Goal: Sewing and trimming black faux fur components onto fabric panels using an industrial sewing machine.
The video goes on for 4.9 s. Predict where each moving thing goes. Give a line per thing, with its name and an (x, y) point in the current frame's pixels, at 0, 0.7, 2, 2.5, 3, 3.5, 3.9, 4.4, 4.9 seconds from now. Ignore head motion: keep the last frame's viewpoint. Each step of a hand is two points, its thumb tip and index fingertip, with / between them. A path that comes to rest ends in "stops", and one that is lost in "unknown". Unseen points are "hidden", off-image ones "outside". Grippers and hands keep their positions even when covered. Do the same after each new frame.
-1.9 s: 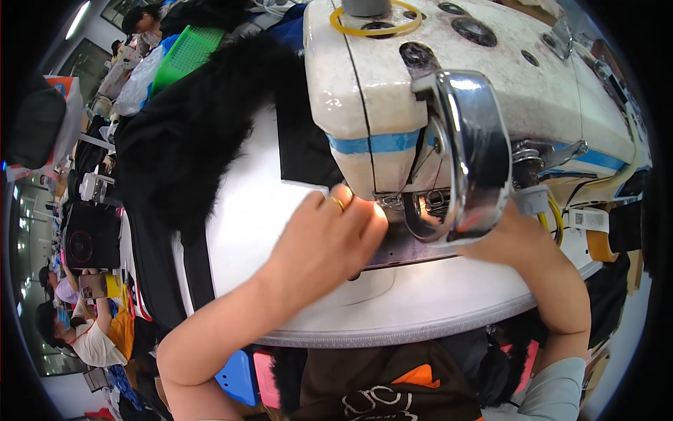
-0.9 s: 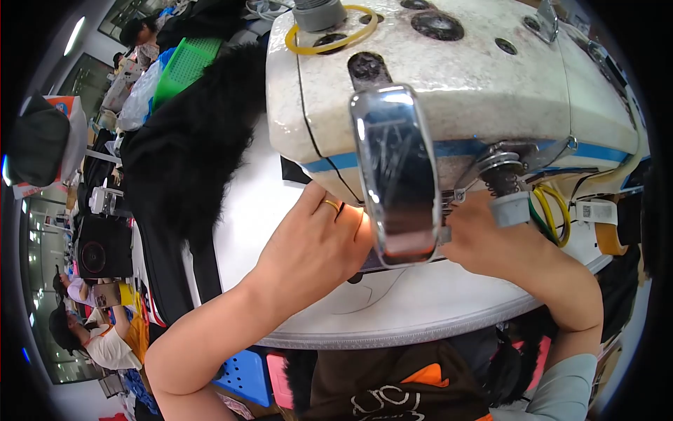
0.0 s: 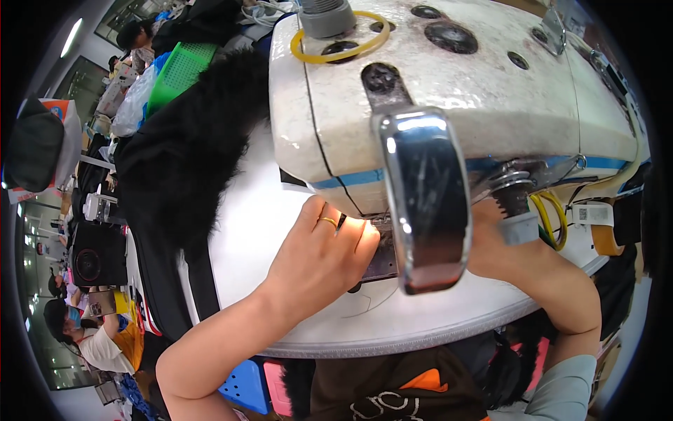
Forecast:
black fabric panel with fur trim: (292, 179) hidden (306, 152) (295, 175) (287, 158) (293, 162) (296, 159) (292, 177) (295, 160)
left hand: (351, 244)/(357, 241) (355, 245)/(351, 255) (372, 261)/(377, 246) (348, 251)/(359, 237) (340, 221)/(345, 222) (349, 246)/(356, 231) (351, 250)/(356, 241) (348, 244)/(358, 231) (357, 243)/(364, 232)
right hand: (433, 233)/(436, 228) (443, 233)/(445, 229) (431, 254)/(406, 240) (440, 249)/(440, 243) (426, 230)/(429, 230) (440, 241)/(438, 234) (436, 253)/(444, 248) (436, 231)/(434, 226) (451, 228)/(454, 228)

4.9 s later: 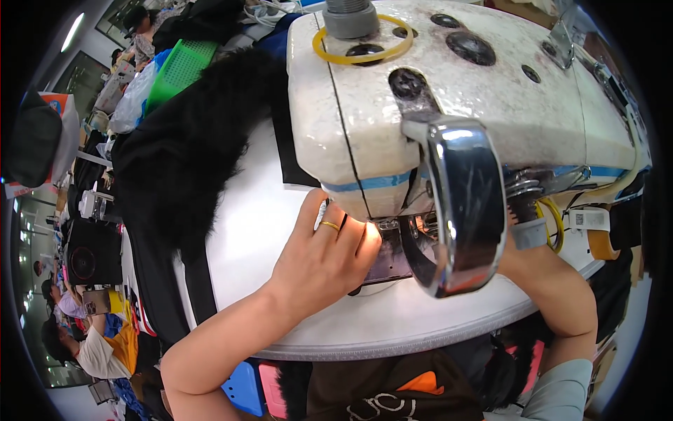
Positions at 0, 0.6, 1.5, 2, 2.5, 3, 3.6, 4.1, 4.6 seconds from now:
black fabric panel with fur trim: (291, 163) (297, 157) (290, 179) (290, 180) (295, 167) (296, 160) (294, 160) (293, 172) (298, 168)
left hand: (353, 246)/(359, 236) (356, 244)/(363, 231) (342, 243)/(348, 239) (348, 245)/(354, 238) (345, 251)/(355, 232) (342, 243)/(351, 231) (342, 238)/(351, 227) (355, 267)/(360, 258) (343, 252)/(353, 240)
right hand: (446, 231)/(449, 231) (447, 232)/(450, 228) (432, 236)/(431, 230) (431, 237)/(423, 233) (435, 221)/(418, 200) (445, 216)/(428, 195) (451, 231)/(445, 223) (411, 252)/(410, 245) (449, 247)/(444, 243)

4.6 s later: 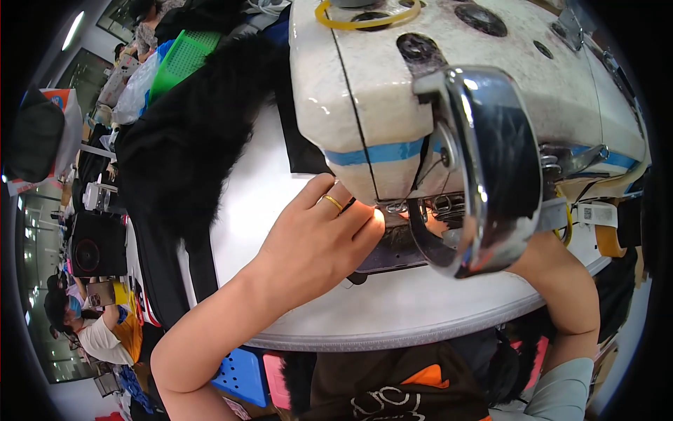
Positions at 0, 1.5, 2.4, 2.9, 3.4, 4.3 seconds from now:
black fabric panel with fur trim: (304, 153) (303, 145) (299, 152) (297, 169) (296, 170) (332, 123)
left hand: (350, 239)/(359, 226) (357, 234)/(362, 217) (370, 254)/(380, 242) (345, 243)/(360, 223) (347, 241)/(357, 225) (376, 213)/(374, 203)
right hand: (458, 235)/(453, 231) (462, 219)/(463, 216) (431, 248)/(429, 234) (436, 229)/(447, 224) (447, 230)/(450, 228) (471, 198)/(442, 181)

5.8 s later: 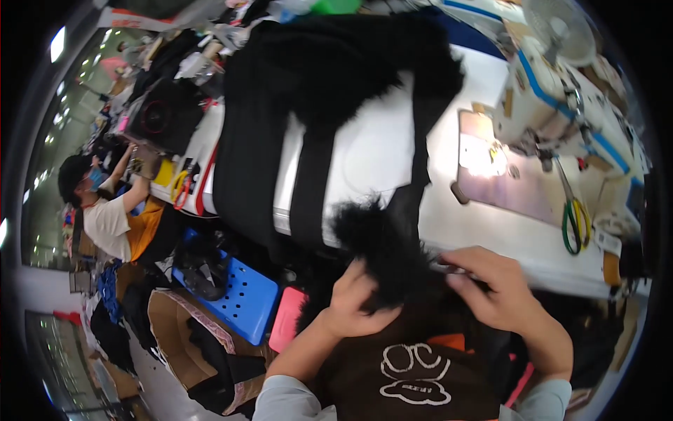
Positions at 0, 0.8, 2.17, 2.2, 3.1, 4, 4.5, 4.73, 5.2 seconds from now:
black fabric panel with fur trim: (408, 200) (419, 263) (398, 233) (399, 232) (369, 100) (520, 194) stops
black faux fur strip: hidden hidden hidden hidden hidden (608, 273) (642, 243) hidden (488, 345)
left hand: (395, 294)/(394, 273) (377, 287)/(386, 295) (409, 321)/(403, 310) (411, 323)/(405, 314) (293, 206)/(316, 210) (351, 175)/(333, 165) (323, 177)/(311, 166) (378, 203)/(369, 190) (513, 309)/(505, 318)
right hand: (454, 285)/(448, 259) (433, 290)/(431, 289) (433, 291)/(430, 274) (437, 287)/(434, 271) (365, 274)/(371, 242) (624, 255)/(625, 254) unknown

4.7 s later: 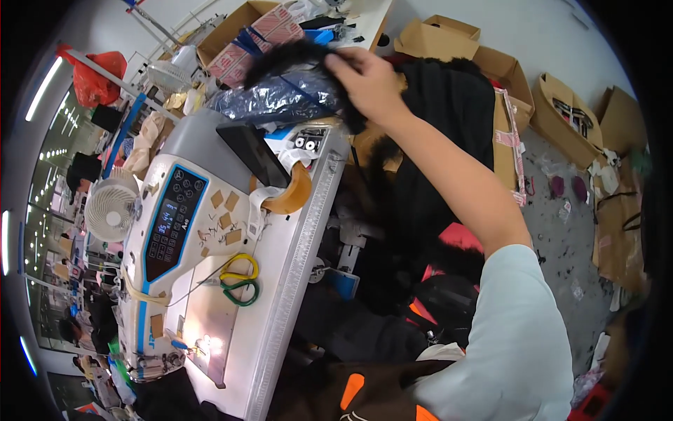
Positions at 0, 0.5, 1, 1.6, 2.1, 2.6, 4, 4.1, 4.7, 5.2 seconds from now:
black faux fur strip: (307, 55) (340, 380) (317, 362) (321, 367) (315, 362) (297, 398) (281, 411) (279, 415) (280, 412) (274, 420)
black faux fur strip: (452, 258) (452, 258) (439, 254) (471, 257) (426, 283) (438, 287) hidden hidden hidden hidden
left hand: outside (303, 361)/(324, 355) (306, 363)/(322, 366) (318, 357)/(334, 361) (325, 351)/(341, 348) (259, 413)/(256, 405) (293, 407)/(297, 399) (286, 414)/(287, 400) (284, 417)/(286, 397) (275, 412)/(289, 406)
right hand: (328, 61)/(329, 57) (379, 390)/(368, 388) (444, 246)/(447, 236) (448, 228)/(449, 225) (395, 242)/(393, 231) (361, 371)/(348, 360) (276, 408)/(262, 406) (280, 410)/(260, 409) (285, 405)/(271, 406) (272, 414)/(254, 417)

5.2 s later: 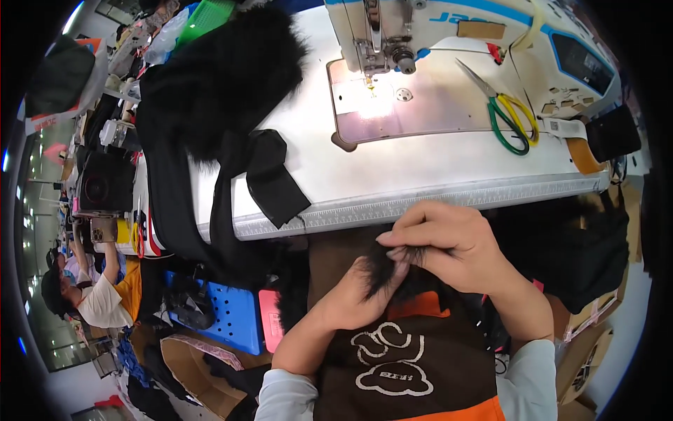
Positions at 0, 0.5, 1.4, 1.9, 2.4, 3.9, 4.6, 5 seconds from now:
black faux fur strip: (387, 263) (386, 269) (341, 266) (356, 264) (337, 265) (340, 270) (335, 270) (342, 266)
left hand: (401, 257)/(412, 263) (407, 264)/(409, 280) (302, 230)/(334, 241) (303, 235)/(337, 238) (248, 232)/(281, 232) (259, 241)/(296, 242) (218, 247)/(240, 245) (326, 274)/(284, 240)
right hand: (405, 257)/(387, 241) (410, 248)/(395, 236) (365, 282)/(363, 260) (401, 281)/(394, 267) (428, 264)/(425, 261) (377, 297)/(358, 246) (433, 269)/(425, 259) (436, 286)/(421, 275)

